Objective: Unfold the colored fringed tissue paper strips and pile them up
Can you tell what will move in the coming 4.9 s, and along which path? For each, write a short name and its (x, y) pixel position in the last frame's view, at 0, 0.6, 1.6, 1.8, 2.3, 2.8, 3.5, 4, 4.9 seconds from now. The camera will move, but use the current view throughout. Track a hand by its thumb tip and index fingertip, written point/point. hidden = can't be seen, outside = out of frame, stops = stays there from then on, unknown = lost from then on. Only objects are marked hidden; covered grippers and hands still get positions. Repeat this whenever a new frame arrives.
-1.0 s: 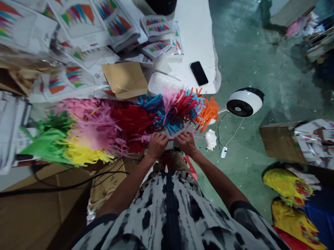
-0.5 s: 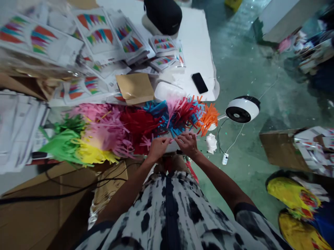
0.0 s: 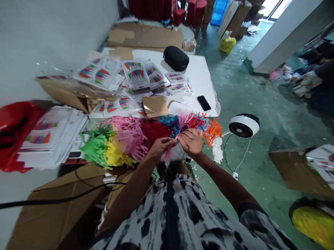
pink fringed tissue tassel: (171, 147) (166, 139) (168, 131) (168, 131) (170, 130) (178, 119) (181, 121) (184, 124) (182, 127)
left hand: (177, 141)/(176, 143) (168, 124)/(168, 124) (171, 123)/(169, 126) (171, 124)/(167, 125) (172, 121)/(172, 124) (179, 113)/(178, 116) (182, 116)/(183, 115) (184, 120)/(187, 119) (184, 124)/(181, 124)
right hand: (178, 138)/(177, 137) (170, 135)/(169, 135) (175, 109)/(173, 111) (174, 110)/(174, 110) (176, 105)/(175, 108) (180, 114)/(179, 115) (184, 117)/(184, 118) (187, 119)/(188, 121) (184, 123)/(185, 125)

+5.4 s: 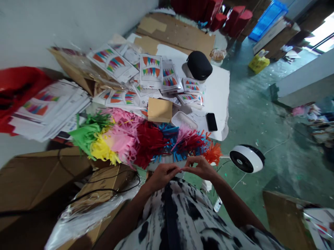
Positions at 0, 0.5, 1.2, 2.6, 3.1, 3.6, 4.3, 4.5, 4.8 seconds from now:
pink fringed tissue tassel: (182, 170) (177, 163) (178, 133) (174, 137) stops
left hand: (180, 169)/(181, 175) (173, 164)/(170, 173) (103, 155)/(97, 156) (92, 150)/(94, 151) unknown
right hand: (182, 170)/(185, 172) (178, 160)/(182, 163) (177, 147)/(172, 141) (147, 153)/(149, 154) (211, 183)/(210, 181) (207, 178)/(208, 185) (149, 156)/(151, 155) (105, 147)/(111, 144) (106, 142)/(112, 142)

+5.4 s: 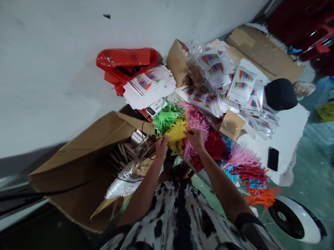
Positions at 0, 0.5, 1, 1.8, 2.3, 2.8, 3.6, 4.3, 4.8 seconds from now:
yellow fringed tissue sheet: (177, 133) (178, 132) (180, 131) (181, 130) (182, 130) (183, 129) (180, 130) (209, 110) (224, 164)
stack of yellow fringed tissue: (176, 137) (177, 137) (178, 136) (179, 135) (179, 135) (178, 136) (177, 139) (179, 139) (187, 132)
left hand: (168, 136)/(169, 139) (170, 138)/(168, 139) (168, 135)/(169, 138) (174, 135)/(171, 139) (170, 134)/(169, 136) (167, 133)/(169, 136) (167, 131)/(166, 134) (169, 131)/(166, 135) (215, 145)/(217, 133)
right hand: (184, 131)/(186, 135) (188, 128)/(188, 130) (191, 126)/(191, 131) (191, 125)/(191, 130) (192, 124)/(191, 127) (199, 120)/(196, 125) (189, 120)/(191, 125) (249, 99)/(237, 103) (241, 167)/(236, 168)

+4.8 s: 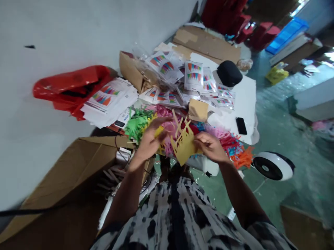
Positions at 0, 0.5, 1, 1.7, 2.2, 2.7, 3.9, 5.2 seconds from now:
yellow fringed tissue sheet: (184, 144) (201, 181) (204, 162) (205, 166) (203, 166) (203, 165) (203, 164) (203, 168)
left hand: (167, 131)/(170, 121) (208, 172)/(199, 171) (202, 171)/(209, 163) (201, 171)/(203, 170) (199, 162)/(196, 162) (198, 161)/(196, 160) (191, 165)/(195, 166) (200, 170)/(201, 170)
right hand: (195, 141)/(195, 143) (213, 188)/(209, 186) (213, 168)/(215, 168) (208, 175)/(205, 172) (211, 168)/(210, 171) (210, 167)/(210, 169) (209, 179)/(207, 171) (207, 174)/(205, 172)

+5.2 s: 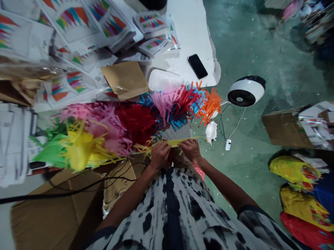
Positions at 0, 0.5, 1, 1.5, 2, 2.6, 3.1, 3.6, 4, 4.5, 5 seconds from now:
left hand: (170, 149)/(172, 147) (167, 142)/(165, 145) (168, 143)/(168, 141) (161, 144)/(162, 136) (164, 151)/(166, 146) (176, 144)/(176, 144) (172, 145)/(173, 144) (168, 141)/(166, 142) (167, 139)/(166, 141) (172, 146)/(175, 142) (174, 145)/(175, 143)
right hand: (181, 146)/(179, 145) (181, 140)/(184, 141) (180, 149)/(174, 142) (182, 148)/(180, 139) (182, 148)/(180, 139) (183, 141)/(181, 142) (181, 141)/(181, 142) (184, 139)/(186, 142) (184, 139)/(185, 141) (181, 145)/(177, 141) (183, 141)/(181, 140)

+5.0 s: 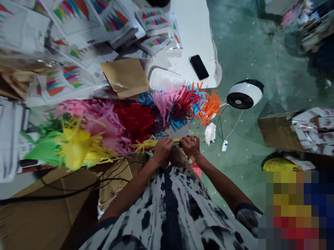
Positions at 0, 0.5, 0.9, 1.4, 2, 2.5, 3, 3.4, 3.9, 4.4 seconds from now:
yellow fringed tissue sheet: (176, 140) (174, 140) (172, 140) (173, 141) (171, 148) (173, 146) (163, 163) (156, 172) (152, 160) (169, 140)
left hand: (172, 146)/(174, 144) (170, 141)/(168, 141) (165, 141)/(166, 138) (169, 149)/(173, 142) (170, 153)/(170, 153) (171, 147)/(170, 148) (169, 169)/(167, 162) (163, 156)/(163, 150) (157, 136)/(154, 132) (173, 120)/(166, 120)
right hand: (182, 142)/(179, 141) (180, 139)/(181, 140) (180, 138)/(181, 139) (180, 145)/(175, 141) (173, 153)/(172, 152) (178, 145)/(174, 145) (172, 150)/(168, 147) (162, 148)/(161, 146) (166, 140)/(163, 132) (171, 93)/(170, 96)

